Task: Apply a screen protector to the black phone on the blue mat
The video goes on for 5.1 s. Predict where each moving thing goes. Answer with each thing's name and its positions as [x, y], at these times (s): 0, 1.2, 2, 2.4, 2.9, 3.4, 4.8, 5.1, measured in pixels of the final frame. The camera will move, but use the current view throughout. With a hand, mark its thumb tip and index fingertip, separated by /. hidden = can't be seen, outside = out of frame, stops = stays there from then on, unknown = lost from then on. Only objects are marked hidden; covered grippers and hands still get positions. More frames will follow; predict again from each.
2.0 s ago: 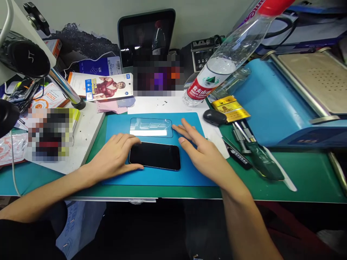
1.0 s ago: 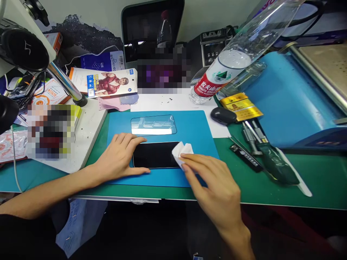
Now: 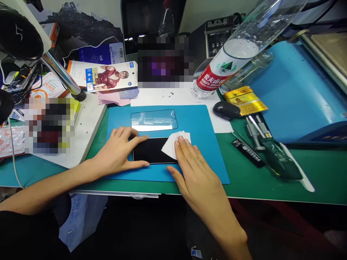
white cleaning wipe: [176, 145] [161, 149] [155, 145] [153, 144] [151, 148] [149, 155] [139, 146] [140, 153]
left hand: [150, 165]/[147, 138] [150, 166]/[147, 138] [150, 166]/[145, 139] [150, 166]/[145, 139] [151, 165]/[146, 139] [144, 158]/[147, 131] [130, 144]/[135, 143] [131, 144]/[135, 145]
right hand: [167, 169]/[177, 142] [153, 175]/[161, 147] [147, 171]/[154, 144] [146, 166]/[151, 140] [141, 176]/[146, 151] [143, 184]/[146, 157] [125, 173]/[130, 149] [124, 182]/[132, 157]

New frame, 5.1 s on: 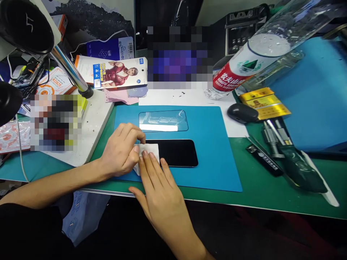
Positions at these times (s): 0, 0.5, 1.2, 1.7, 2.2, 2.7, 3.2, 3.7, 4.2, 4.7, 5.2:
white cleaning wipe: [147, 154] [147, 152] [157, 157] [163, 157] [174, 154] [180, 152] [186, 159] [193, 162] [227, 155] [191, 156] [154, 156]
left hand: [139, 145]/[143, 145] [141, 145]/[143, 146] [140, 144]/[143, 146] [141, 145]/[144, 147] [141, 144]/[145, 148] [159, 168]/[156, 147] [159, 167]/[160, 142] [158, 167]/[159, 141] [157, 167]/[159, 139] [158, 169]/[160, 138] [142, 145]/[154, 133]
right hand: [130, 183]/[139, 157] [137, 176]/[142, 153] [149, 177]/[153, 154] [151, 181]/[161, 154] [165, 176]/[173, 151] [170, 174]/[179, 148] [177, 180]/[186, 155] [204, 183]/[193, 168] [228, 150]/[216, 144] [187, 166]/[181, 154] [151, 171]/[147, 155]

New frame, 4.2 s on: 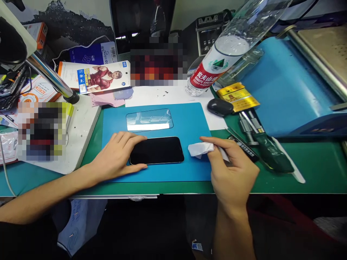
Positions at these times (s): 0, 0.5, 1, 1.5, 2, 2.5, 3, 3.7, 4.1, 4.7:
white cleaning wipe: [203, 149] [172, 153] [141, 156] [146, 150] [193, 144] [195, 143] [201, 152] stops
clear glass screen protector: [150, 120] [150, 120] [150, 120] [150, 120] [150, 120] [150, 120] [148, 119] [163, 157] [170, 172] [185, 175]
left hand: [147, 167]/[146, 140] [148, 169]/[147, 138] [130, 147]/[141, 135] [134, 145]/[142, 138] [129, 138]/[140, 127] [132, 137]/[132, 110] [132, 133]/[134, 110] [139, 171]/[133, 168] [140, 182]/[133, 179] [140, 173]/[140, 173]
right hand: [208, 144]/[198, 139] [174, 163]/[167, 152] [141, 172]/[136, 156] [146, 167]/[141, 153] [202, 145]/[191, 140] [190, 146]/[192, 134] [210, 146]/[217, 131] [262, 145]/[182, 148] [257, 160]/[185, 153] [234, 187]/[192, 155]

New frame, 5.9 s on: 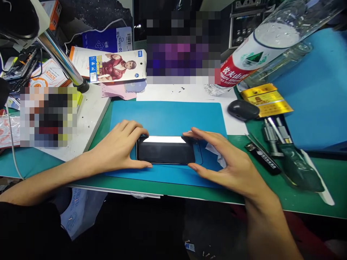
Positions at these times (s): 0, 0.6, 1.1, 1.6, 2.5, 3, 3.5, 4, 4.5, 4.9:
left hand: [151, 167]/[147, 136] [150, 166]/[146, 138] [150, 165]/[146, 139] [150, 165]/[146, 138] [149, 162]/[145, 137] [139, 165]/[142, 134] [130, 140]/[132, 142] [127, 145]/[137, 144] [126, 146]/[138, 147] [128, 149]/[138, 151]
right hand: [188, 162]/[192, 128] [187, 161]/[188, 129] [184, 161]/[186, 129] [184, 162]/[188, 129] [183, 163]/[186, 132] [184, 162]/[187, 131] [184, 162]/[189, 129] stops

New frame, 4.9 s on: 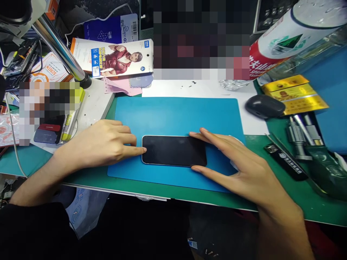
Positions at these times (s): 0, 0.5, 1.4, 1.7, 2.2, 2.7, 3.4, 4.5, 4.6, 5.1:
left hand: [132, 149]/[143, 151] [132, 148]/[142, 152] [137, 149]/[142, 148] [137, 150]/[142, 148] [138, 150]/[142, 149] [139, 150]/[143, 148] stops
right hand: [194, 163]/[202, 127] [194, 162]/[201, 128] [193, 162]/[202, 127] [194, 164]/[202, 129] [193, 163]/[199, 131] [193, 163]/[196, 132] [193, 163]/[197, 132] stops

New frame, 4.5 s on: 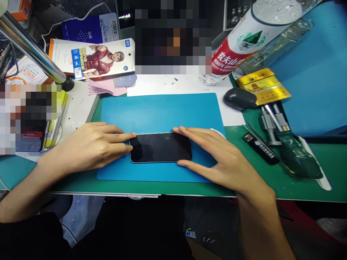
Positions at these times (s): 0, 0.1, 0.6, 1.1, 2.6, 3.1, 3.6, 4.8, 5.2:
left hand: [125, 152]/[130, 150] [125, 152]/[131, 150] [126, 150]/[131, 148] [131, 146]/[132, 144] [148, 164]/[145, 133] [149, 166]/[144, 135] [149, 164]/[143, 135] stops
right hand: [178, 159]/[177, 128] [179, 159]/[178, 127] [183, 159]/[180, 127] [182, 158]/[177, 128] [148, 160]/[152, 137] [146, 159]/[149, 135] [154, 165]/[154, 150] [157, 156]/[159, 137] [168, 156]/[163, 148]

